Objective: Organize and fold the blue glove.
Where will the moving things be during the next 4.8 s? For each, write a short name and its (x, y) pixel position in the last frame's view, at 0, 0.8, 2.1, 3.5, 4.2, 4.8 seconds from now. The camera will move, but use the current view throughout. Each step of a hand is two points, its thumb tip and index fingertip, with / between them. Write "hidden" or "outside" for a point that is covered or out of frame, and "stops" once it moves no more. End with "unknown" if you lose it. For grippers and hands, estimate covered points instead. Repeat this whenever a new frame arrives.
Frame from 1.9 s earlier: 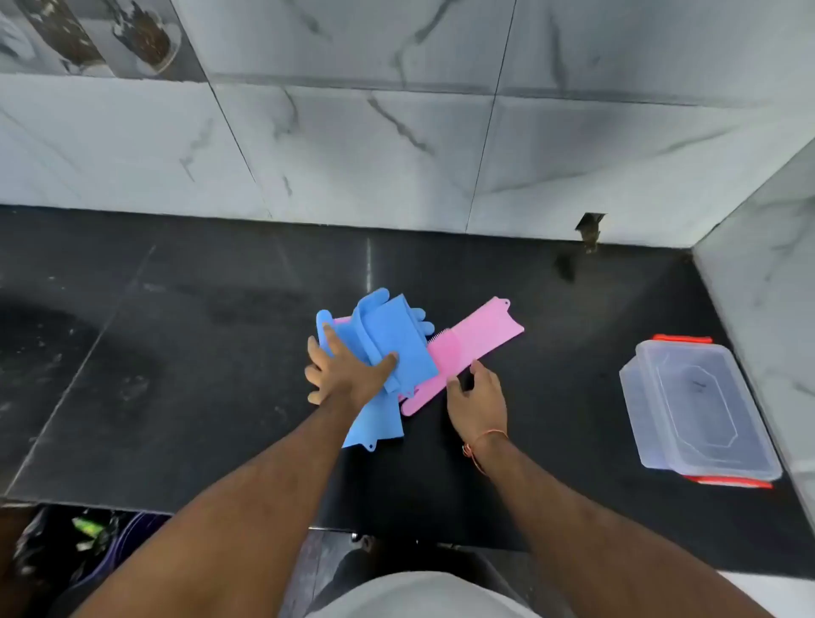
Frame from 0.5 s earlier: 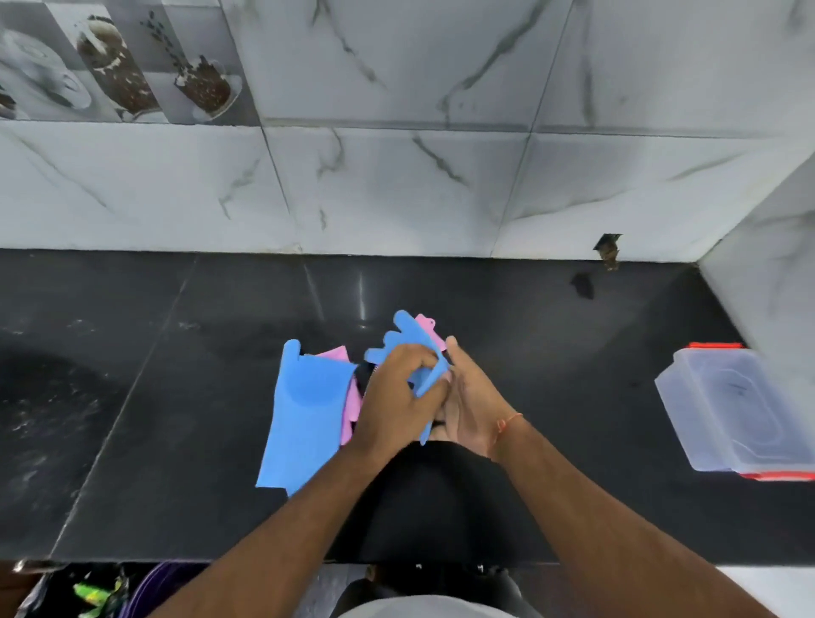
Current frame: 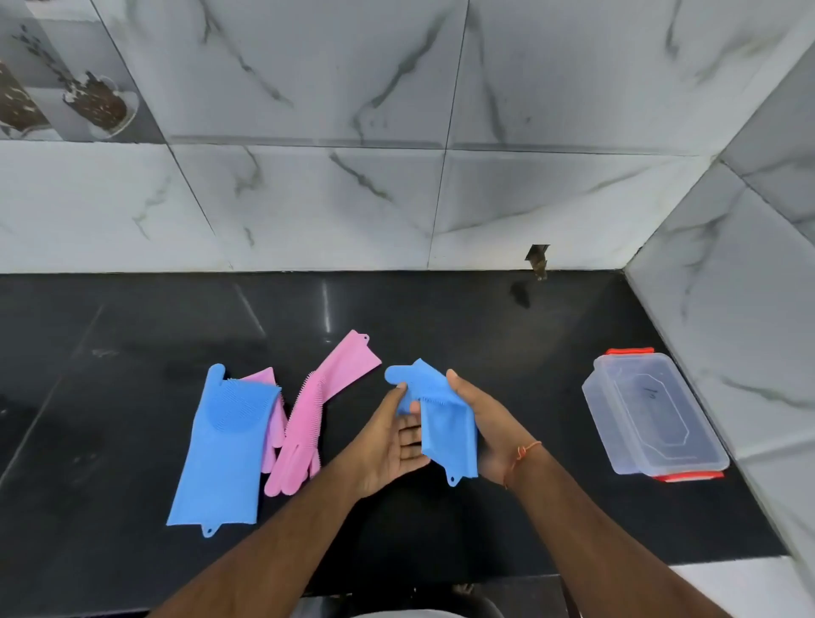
blue silicone glove: (442, 418) (527, 424) (497, 431) (447, 437) stops
blue silicone glove: (224, 449) (224, 449) (224, 449) (223, 436) (285, 377) (460, 361)
left hand: (411, 385)/(441, 418) (498, 427)/(497, 382) (468, 412)/(453, 402) (238, 428)/(229, 419) (268, 349)/(291, 345) (471, 409)/(467, 378)
right hand: (447, 374)/(420, 390) (548, 455)/(546, 470) (502, 426)/(516, 396) (263, 454)/(267, 424) (308, 365)/(331, 348) (464, 341)/(455, 334)

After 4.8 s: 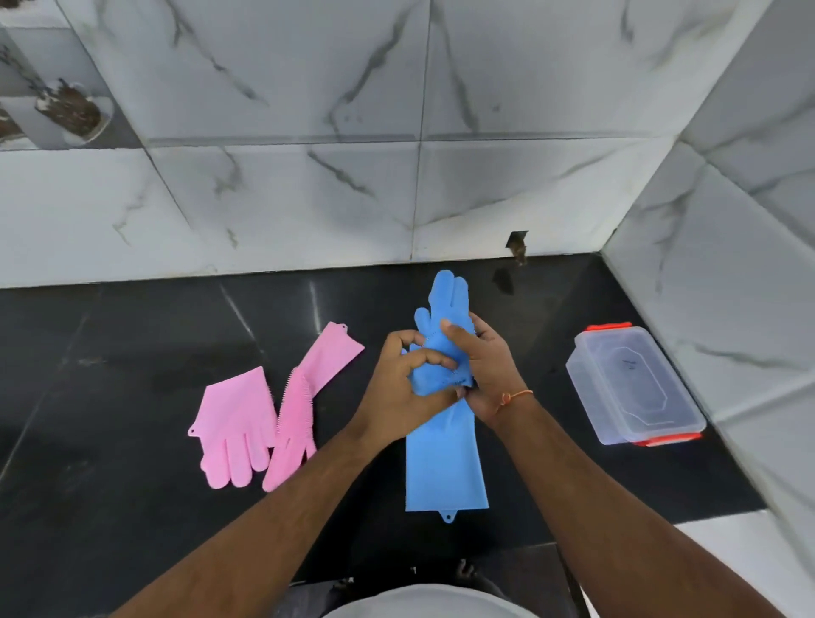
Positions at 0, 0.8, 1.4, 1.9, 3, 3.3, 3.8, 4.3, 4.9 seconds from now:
blue silicone glove: (443, 338) (537, 424) (538, 402) (538, 402) (538, 402) (552, 424) (531, 410) (447, 405) (428, 411)
left hand: (458, 387)/(453, 356) (468, 422)/(457, 384) (458, 416)/(449, 381) (455, 421)/(450, 383) (532, 392)/(528, 369) (563, 368)/(539, 352) (517, 353)/(512, 363) (391, 371)/(388, 382) (382, 368)/(380, 372)
right hand: (448, 322)/(439, 317) (517, 385)/(512, 368) (496, 387)/(509, 359) (488, 402)/(495, 367) (548, 453)/(562, 430) (561, 486)/(585, 462) (532, 480)/(525, 463) (444, 495)/(429, 474) (422, 496)/(408, 475)

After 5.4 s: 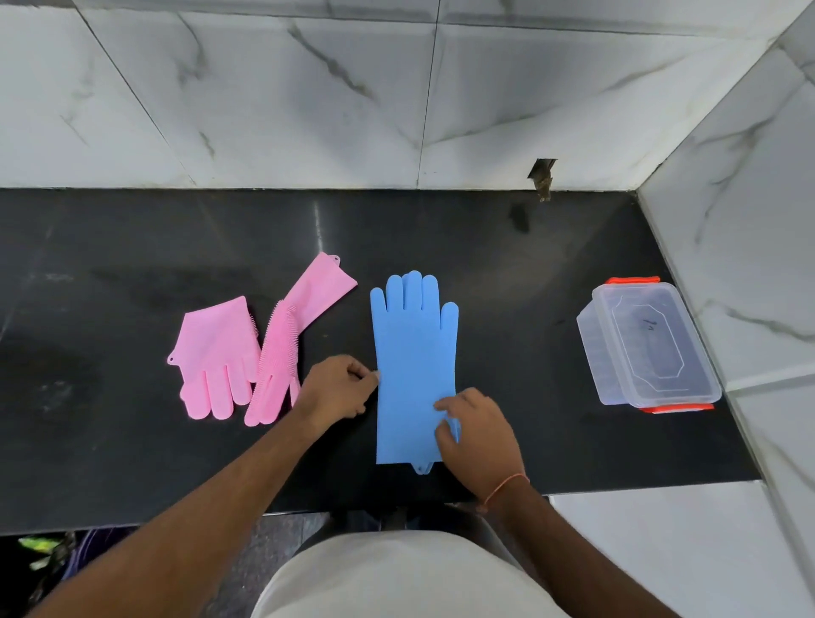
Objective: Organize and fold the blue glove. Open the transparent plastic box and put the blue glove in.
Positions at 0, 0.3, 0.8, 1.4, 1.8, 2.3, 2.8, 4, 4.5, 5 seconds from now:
blue silicone glove: hidden hidden hidden hidden hidden hidden (414, 379) (401, 383) (414, 408) (414, 408)
blue silicone glove: (415, 370) (416, 372) (419, 373) (420, 374) (422, 375) (425, 420) (419, 363) (401, 366) (419, 358) (419, 358)
left hand: (378, 373)/(369, 379) (380, 406)/(377, 417) (386, 410)/(381, 414) (385, 411)/(402, 398) (368, 420)/(385, 408) (375, 456)/(387, 460) (373, 375)/(379, 387) (384, 372)/(366, 364) (452, 349)/(443, 304) (626, 316)/(636, 272)
right hand: (444, 420)/(437, 407) (447, 411)/(457, 419) (461, 416)/(462, 412) (464, 411)/(454, 399) (466, 412)/(452, 399) (464, 463)/(456, 457) (454, 373)/(456, 383) (423, 373)/(431, 366) (486, 369)/(502, 364) (661, 393)/(659, 418)

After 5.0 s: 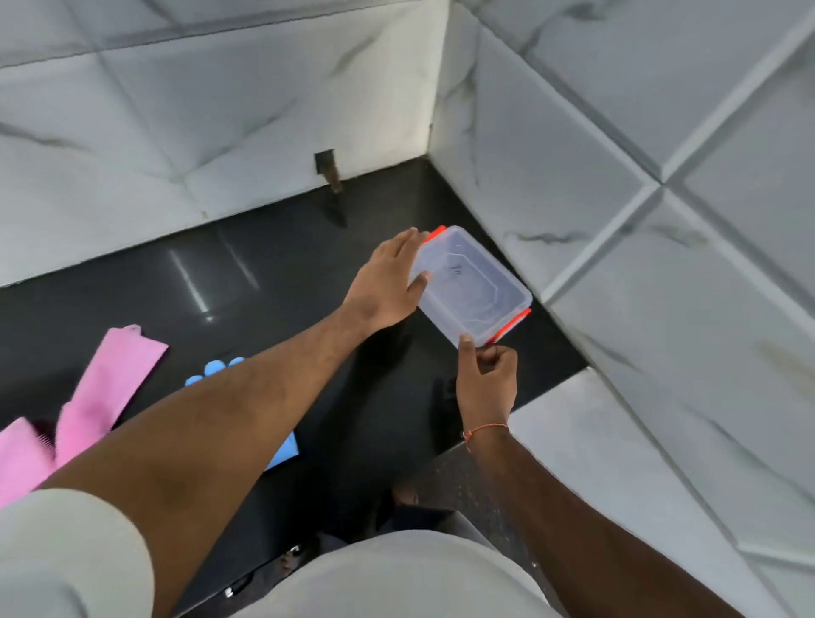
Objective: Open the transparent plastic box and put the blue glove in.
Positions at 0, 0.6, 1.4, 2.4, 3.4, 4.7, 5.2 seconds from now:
transparent plastic box with red latches: (469, 288) (423, 299) (360, 333) (356, 342) (360, 339) (344, 317) (355, 335)
transparent plastic lid: (471, 284) (425, 292) (361, 328) (355, 336) (359, 334) (327, 297) (465, 273)
left hand: (425, 277)/(420, 233) (367, 268)/(368, 291) (266, 337)/(285, 354) (316, 350)/(316, 341) (315, 343)/(318, 344) (300, 253)/(305, 258) (318, 342)/(296, 320)
right hand: (471, 335)/(479, 357) (483, 301)/(488, 303) (436, 325)/(426, 339) (393, 322)/(393, 315) (393, 322)/(398, 312) (322, 383)/(335, 306) (490, 299)/(489, 286)

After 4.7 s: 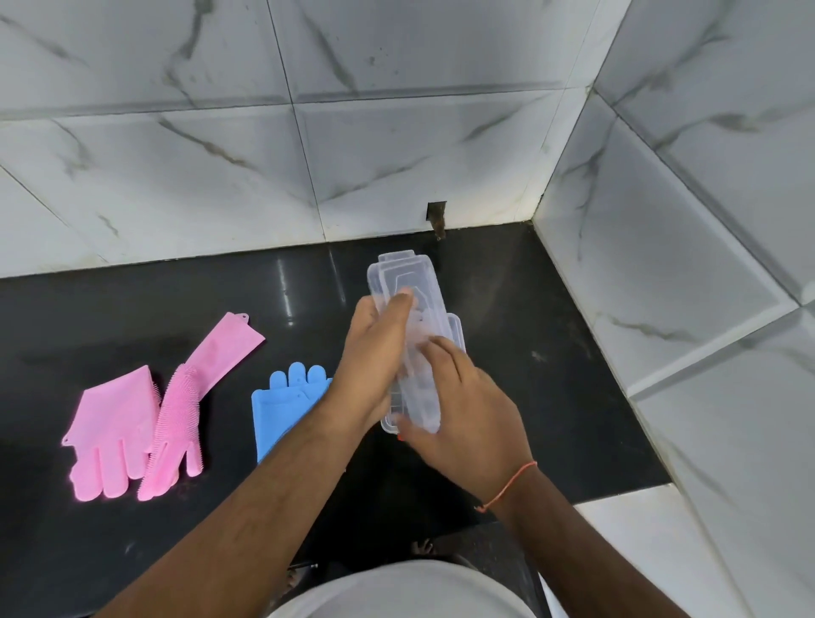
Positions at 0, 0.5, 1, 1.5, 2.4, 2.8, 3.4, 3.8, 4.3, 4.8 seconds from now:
blue silicone glove: (283, 418) (283, 418) (283, 418) (283, 418) (289, 431) (280, 434) (391, 366) (437, 373) (428, 373) (417, 389)
blue silicone glove: (288, 401) (288, 401) (288, 401) (288, 401) (291, 410) (283, 413) (393, 345) (435, 355) (432, 363) (417, 385)
transparent plastic box with red latches: (427, 357) (427, 375) (439, 376) (432, 388) (432, 388) (432, 388) (432, 388) (432, 388) (432, 388) (439, 372)
transparent plastic lid: (414, 334) (546, 343) (560, 373) stops
left hand: (403, 290)/(404, 295) (391, 372)/(377, 346) (401, 386)/(394, 364) (386, 379)/(378, 358) (279, 434)/(260, 415) (281, 428)/(276, 404) (372, 347)/(365, 332) (416, 355)/(397, 339) (416, 340)/(453, 325) (411, 365)/(441, 360)
right hand: (390, 412)/(420, 345) (568, 376)/(570, 362) (607, 401)/(596, 392) (537, 343)/(544, 332) (311, 427)/(347, 406) (307, 426)/(316, 413) (423, 351)/(440, 337) (459, 360)/(475, 347) (440, 368)/(456, 333) (429, 394)/(429, 359)

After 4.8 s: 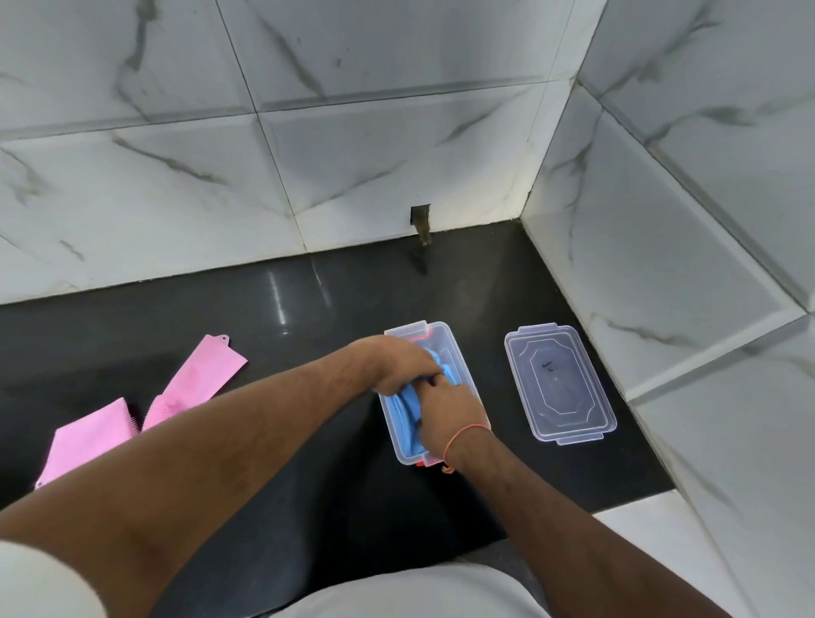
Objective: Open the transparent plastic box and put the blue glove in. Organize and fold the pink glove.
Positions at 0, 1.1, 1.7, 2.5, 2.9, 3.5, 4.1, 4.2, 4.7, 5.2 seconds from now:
blue silicone glove: (407, 410) (467, 401) stops
blue silicone glove: (407, 405) (467, 398) (462, 392) stops
pink silicone glove: (181, 392) (181, 392) (181, 392) (189, 429) (230, 413) (247, 412) (239, 402) (247, 397) (263, 446) (259, 450)
transparent plastic box with red latches: (430, 389) (492, 389) (480, 392) stops
left hand: (401, 382)/(432, 374) (471, 368)/(485, 370) (317, 360)/(331, 338) (150, 404)/(164, 401) (191, 416)/(198, 351) (209, 394)/(223, 409) (194, 366)/(209, 339) (206, 380)/(208, 345) (205, 464)/(221, 422) (212, 469)/(217, 428)
right hand: (421, 413)/(419, 375) (468, 403)/(480, 366) (320, 381)/(321, 354) (150, 445)/(182, 431) (199, 396)/(188, 393) (227, 369)/(241, 361) (223, 399)/(241, 379) (236, 396)/(257, 365) (287, 461)/(317, 416) (289, 451)/(287, 414)

